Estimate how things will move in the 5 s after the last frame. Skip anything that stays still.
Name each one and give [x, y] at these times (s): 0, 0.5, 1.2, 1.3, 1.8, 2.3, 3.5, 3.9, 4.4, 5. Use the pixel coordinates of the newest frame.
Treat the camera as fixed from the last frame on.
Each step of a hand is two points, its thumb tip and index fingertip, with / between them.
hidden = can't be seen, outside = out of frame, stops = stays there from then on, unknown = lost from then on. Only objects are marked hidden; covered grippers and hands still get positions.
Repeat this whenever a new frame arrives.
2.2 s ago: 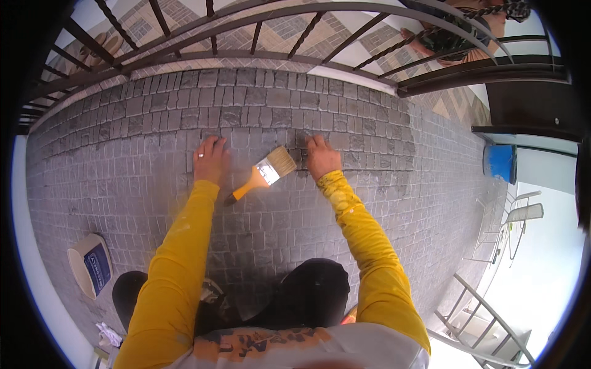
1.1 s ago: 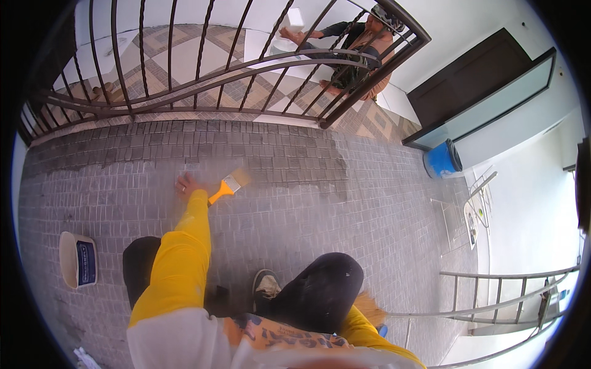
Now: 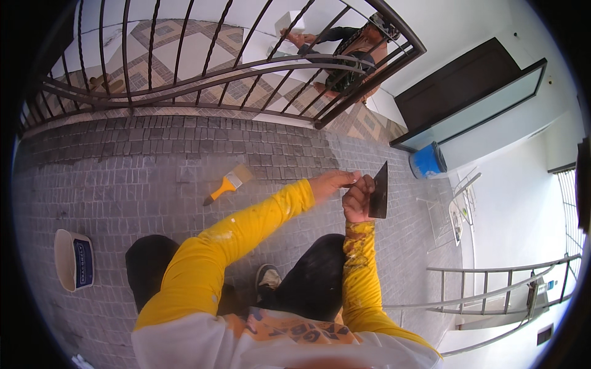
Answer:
flat metal scraper blade: [380, 192] [371, 190] [363, 192] [364, 191] [360, 196] [352, 193] [379, 186] [357, 195] [302, 184] [290, 170]
left hand: [358, 174]/[366, 187] [360, 170]/[356, 182] [360, 162]/[346, 178] [360, 163]/[345, 178] [360, 161]/[343, 176] [355, 165]/[340, 176] [253, 246]/[263, 222] [253, 236]/[251, 203] [251, 244]/[249, 205] unknown
right hand: [379, 185]/[372, 190] [372, 179]/[365, 191] [368, 177]/[359, 185] [367, 176]/[359, 185] [364, 178]/[356, 179] [360, 180]/[349, 177] [387, 182]/[377, 189] [370, 195]/[365, 192] [300, 180]/[300, 174] [292, 172]/[287, 167]

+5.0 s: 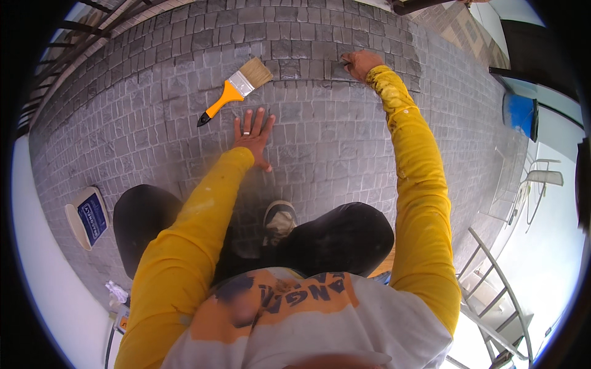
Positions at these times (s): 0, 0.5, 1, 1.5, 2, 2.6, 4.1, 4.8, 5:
flat metal scraper blade: [344, 66] [338, 72] [337, 60] [331, 48] [322, 48] [396, 94] [399, 73] [392, 78] [393, 77]
right hand: [346, 70]/[340, 61] [346, 75]/[336, 68] [339, 62]/[339, 53] [329, 51]/[326, 43] [327, 51]/[317, 46] [394, 96]/[393, 86] [404, 76]/[400, 68] [397, 82]/[392, 71] [398, 80]/[393, 71]

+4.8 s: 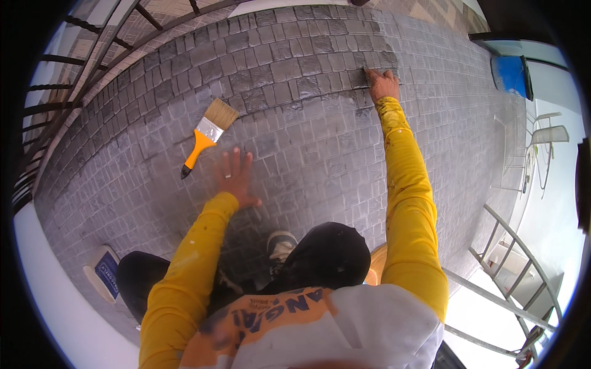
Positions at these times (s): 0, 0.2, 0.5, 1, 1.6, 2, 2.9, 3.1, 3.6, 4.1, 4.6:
flat metal scraper blade: [368, 77] [368, 75] [369, 74] [367, 76] [374, 71] [334, 62] [345, 90] [341, 91] [343, 111] stops
right hand: [373, 79]/[365, 69] [374, 78]/[367, 68] [374, 77]/[366, 68] [373, 81]/[365, 69] [375, 74]/[368, 65] [337, 66]/[331, 58] [348, 90]/[338, 82] [346, 97]/[336, 89] [345, 100]/[346, 97] [348, 99]/[350, 97] [346, 100]/[355, 99]

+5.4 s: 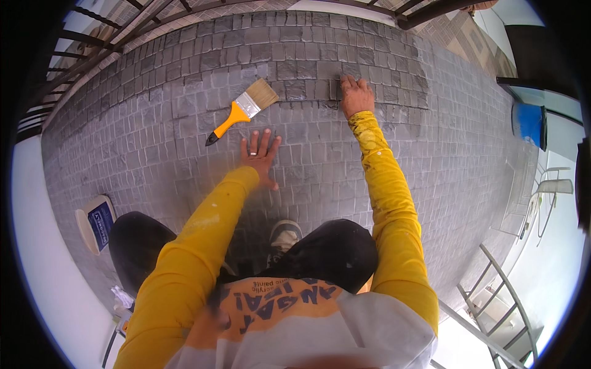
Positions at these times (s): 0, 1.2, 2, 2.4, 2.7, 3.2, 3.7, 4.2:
flat metal scraper blade: [338, 89] [334, 87] [327, 86] [333, 87] [335, 86] [334, 88] [338, 73] [344, 60]
right hand: [346, 90]/[344, 80] [337, 88]/[335, 81] [335, 85]/[333, 80] [337, 85]/[334, 79] [338, 83]/[335, 78] [342, 87]/[335, 76] [346, 78]/[340, 65] [349, 61]/[340, 56]

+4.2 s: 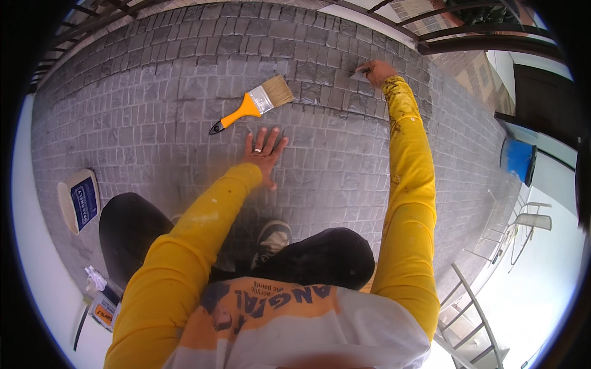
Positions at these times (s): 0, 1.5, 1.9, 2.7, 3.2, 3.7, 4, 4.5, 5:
flat metal scraper blade: [361, 73] [365, 47] [354, 63] [356, 65] [386, 49] [412, 70] [396, 75] [390, 75] [388, 80]
right hand: [365, 74]/[357, 68] [371, 52]/[361, 44] [357, 65]/[353, 57] [362, 68]/[356, 55] [387, 54]/[377, 47] [413, 73]/[408, 64] [402, 76]/[395, 68] [397, 79]/[390, 70] [392, 84]/[388, 73]

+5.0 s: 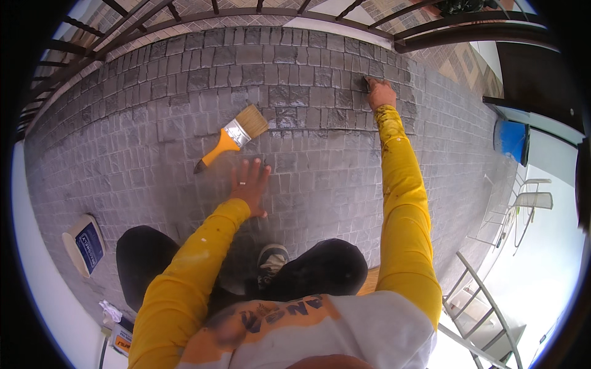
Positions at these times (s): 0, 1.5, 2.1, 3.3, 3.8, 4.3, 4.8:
orange-handled paintbrush: [233, 137] [233, 137] [233, 137] [230, 134] [309, 115] [321, 120] [352, 102]
flat metal scraper blade: [367, 86] [313, 56] [308, 54] hidden hidden hidden [319, 242]
right hand: [372, 90]/[366, 79] [322, 59]/[314, 47] [320, 55]/[313, 46] [221, 153]/[213, 144] [319, 109]/[326, 102] [334, 125]/[337, 119] [344, 107]/[349, 102]

